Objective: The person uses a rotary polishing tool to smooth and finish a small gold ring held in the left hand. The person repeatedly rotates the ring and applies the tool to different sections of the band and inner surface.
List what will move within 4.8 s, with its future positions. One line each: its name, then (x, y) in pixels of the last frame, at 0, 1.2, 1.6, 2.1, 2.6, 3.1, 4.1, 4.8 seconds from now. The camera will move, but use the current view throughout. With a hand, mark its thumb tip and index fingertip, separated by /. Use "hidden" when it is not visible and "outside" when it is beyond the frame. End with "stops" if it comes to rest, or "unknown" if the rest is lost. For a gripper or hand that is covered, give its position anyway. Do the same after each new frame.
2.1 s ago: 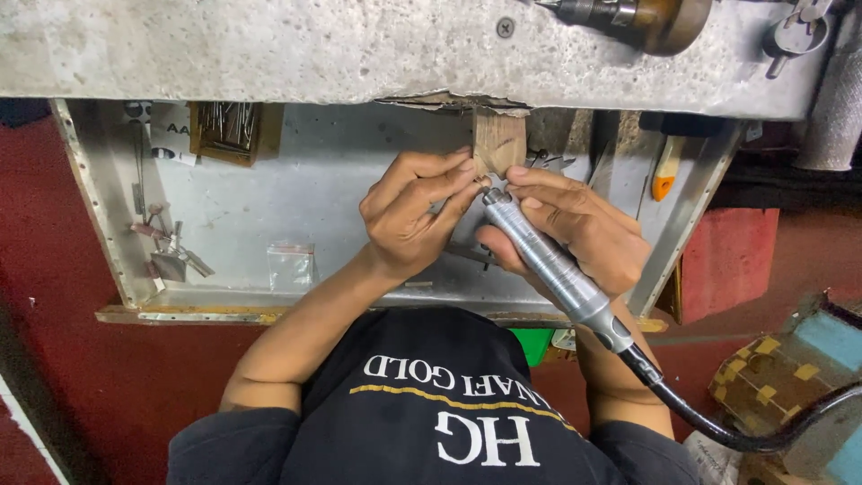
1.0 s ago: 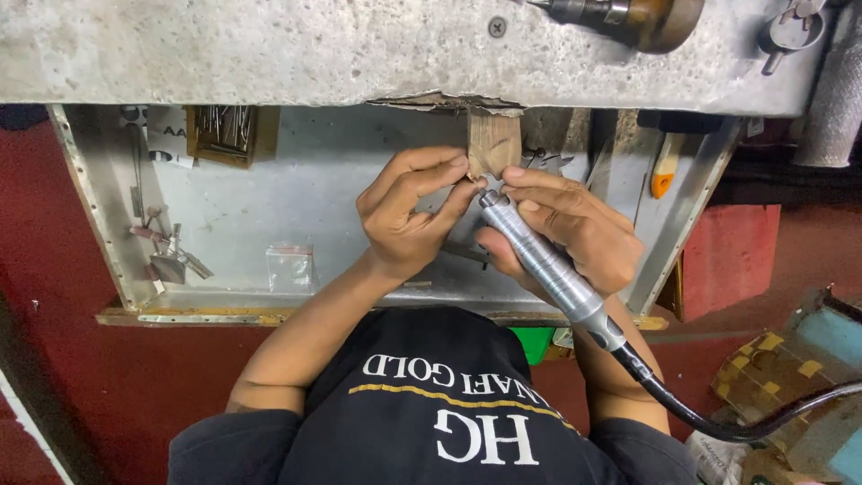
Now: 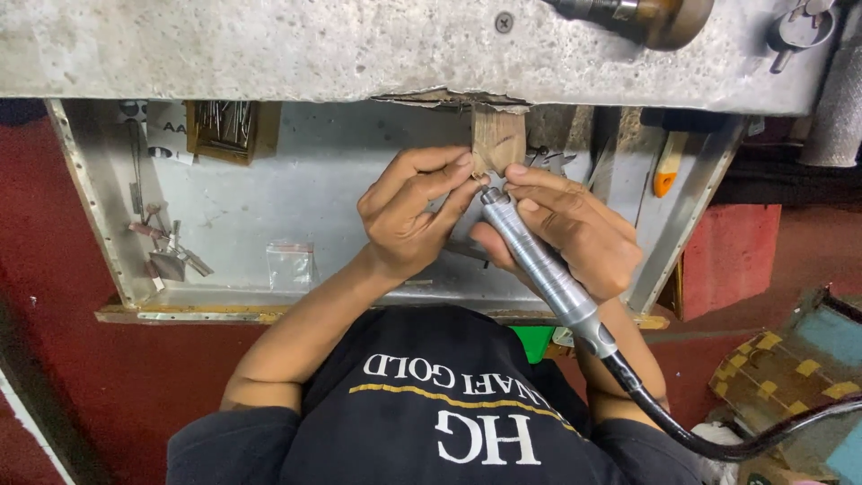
small gold ring: (481, 176) (481, 177) (480, 178) (481, 177) (482, 177) (481, 178) (481, 178) (497, 267)
silver rotary tool with black cable: (544, 265) (550, 264) (550, 265) (549, 264) (551, 266) (554, 265) (545, 266) (600, 302)
left hand: (484, 176)/(472, 158) (484, 175)/(471, 159) (484, 177)/(471, 158) (483, 176)/(470, 160) (483, 176)/(472, 163) (481, 178)/(468, 159) (482, 179)/(469, 161) (493, 267)/(489, 256)
right hand: (483, 219)/(519, 207) (484, 224)/(521, 207) (487, 223)/(522, 208) (485, 218)/(521, 208) (488, 219)/(525, 206) (486, 223)/(526, 211) (486, 214)/(519, 208) (514, 278)/(561, 261)

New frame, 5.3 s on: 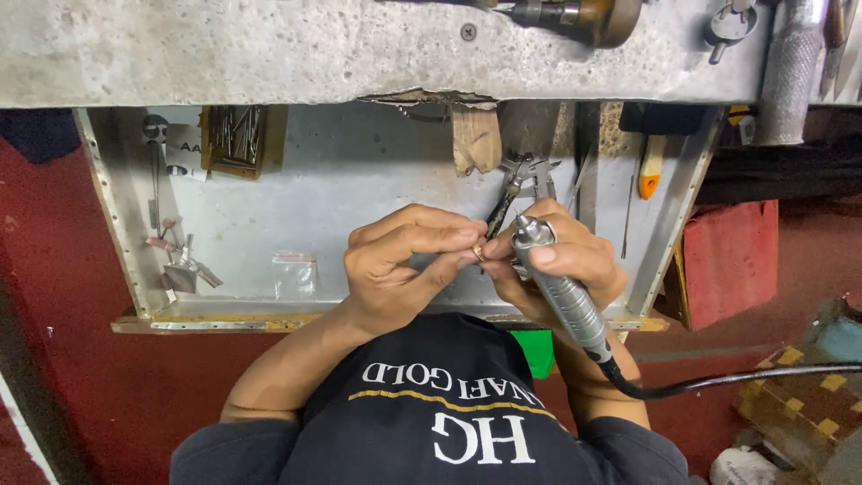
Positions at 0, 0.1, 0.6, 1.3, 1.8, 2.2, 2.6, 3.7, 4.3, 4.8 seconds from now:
small gold ring: (480, 252) (480, 253) (481, 243) (462, 172) stops
silver rotary tool with black cable: (563, 287) (563, 290) (563, 278) (543, 254) (533, 245) (534, 244) (533, 241) (533, 245) (542, 248) (541, 245)
left hand: (476, 252)/(477, 235) (474, 250)/(477, 234) (481, 242)/(479, 221) (465, 179)/(445, 154) (463, 174)/(445, 154) (466, 175)/(449, 158) (466, 174)/(451, 159) (468, 179)/(448, 163) (468, 183)/(448, 169) (466, 186)/(441, 175)
right hand: (485, 263)/(530, 260) (484, 264)/(528, 262) (486, 252)/(530, 243) (494, 245)/(521, 203) (480, 218)/(509, 201) (481, 219)/(510, 200) (480, 219)/(509, 197) (471, 219)/(509, 202) (498, 233)/(522, 207) (490, 233)/(526, 204)

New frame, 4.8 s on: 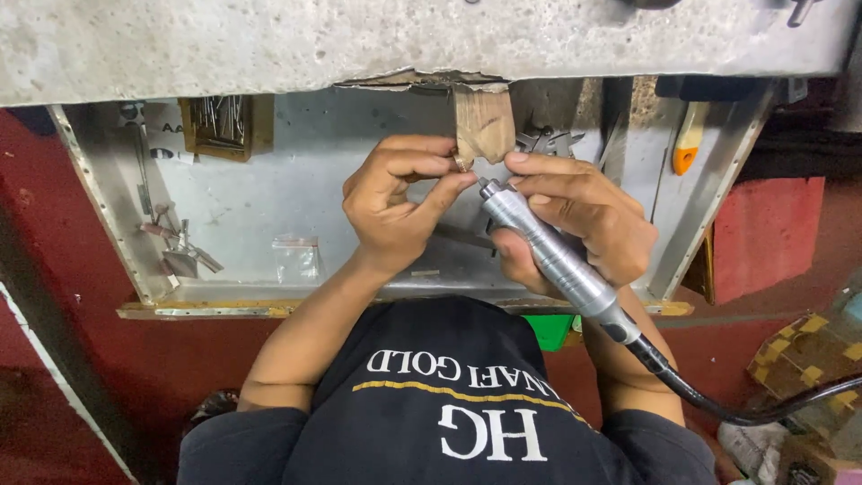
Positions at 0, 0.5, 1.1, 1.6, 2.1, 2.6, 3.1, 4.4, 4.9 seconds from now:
small gold ring: (462, 163) (462, 163) (462, 161) (467, 162) (467, 161) (464, 161) (466, 162) (461, 162) (462, 188)
silver rotary tool with black cable: (555, 255) (548, 253) (543, 249) (542, 248) (542, 251) (545, 251) (543, 250) (578, 260) (592, 238)
left hand: (471, 175)/(442, 164) (475, 171)/(448, 152) (471, 168)/(450, 153) (472, 167)/(452, 154) (469, 168)/(452, 153) (470, 167)/(448, 156) (471, 167)/(450, 154) (471, 169)/(450, 151) (455, 190)/(458, 176)
right hand: (496, 239)/(540, 205) (484, 238)/(528, 201) (479, 236)/(523, 202) (473, 230)/(520, 199) (468, 225)/(519, 196) (474, 230)/(522, 201) (471, 226)/(521, 201) (511, 234)/(554, 200) (531, 256)/(552, 174)

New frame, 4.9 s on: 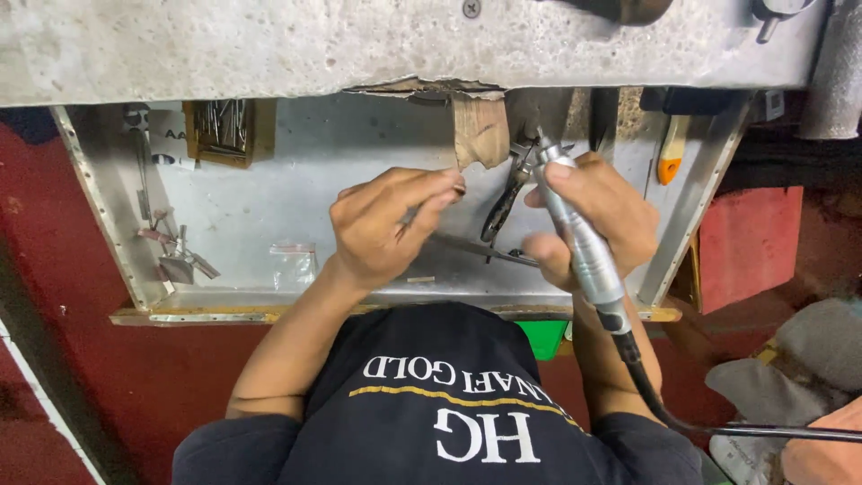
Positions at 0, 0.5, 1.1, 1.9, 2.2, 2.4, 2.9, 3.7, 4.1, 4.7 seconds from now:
small gold ring: (458, 190) (451, 165) (463, 172) stops
silver rotary tool with black cable: (582, 236) (555, 259) (548, 257) (538, 251) stops
left hand: (451, 192)/(455, 178) (451, 177)/(444, 146) (464, 176)/(448, 151) (468, 170)/(447, 154) (466, 168)/(448, 155) (467, 174)/(446, 160) (471, 172)/(448, 160) (472, 173)/(447, 158) stops
right hand: (525, 254)/(543, 176) (495, 245)/(523, 204) (487, 232)/(521, 211) (480, 221)/(511, 201) (478, 219)/(508, 198) (471, 230)/(509, 197) (474, 230)/(514, 201) (469, 226)/(512, 197) (468, 227)/(506, 187) (465, 221)/(507, 186)

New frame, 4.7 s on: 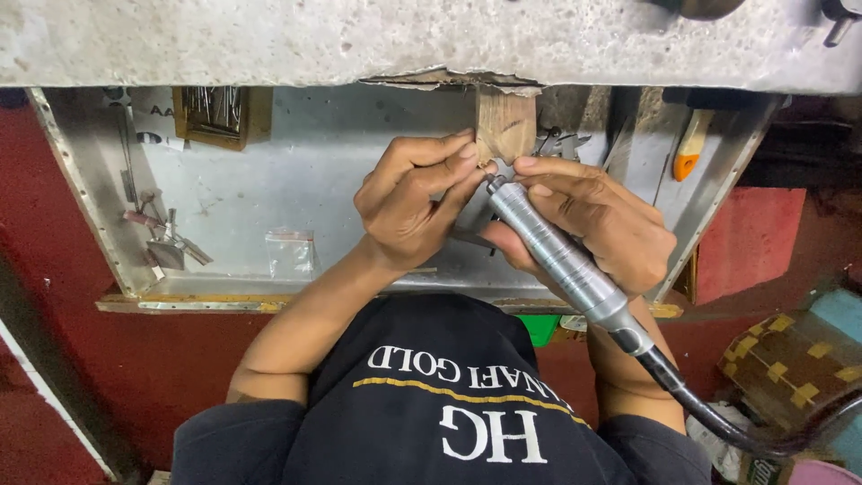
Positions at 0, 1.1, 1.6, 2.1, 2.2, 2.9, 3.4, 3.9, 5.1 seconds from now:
small gold ring: (488, 166) (487, 167) (488, 166) (489, 166) (489, 166) (477, 178) (471, 160) (476, 166) (480, 165)
silver rotary tool with black cable: (564, 259) (564, 260) (563, 263) (560, 265) (559, 266) (587, 267) (588, 274) (569, 268) (569, 264)
right hand: (484, 226)/(533, 190) (492, 233)/(533, 200) (491, 226)/(531, 199) (480, 225)/(532, 201) (482, 223)/(532, 206) (511, 238)/(559, 207) (520, 264)/(561, 211) (497, 246)/(546, 212) (497, 240)/(548, 209)

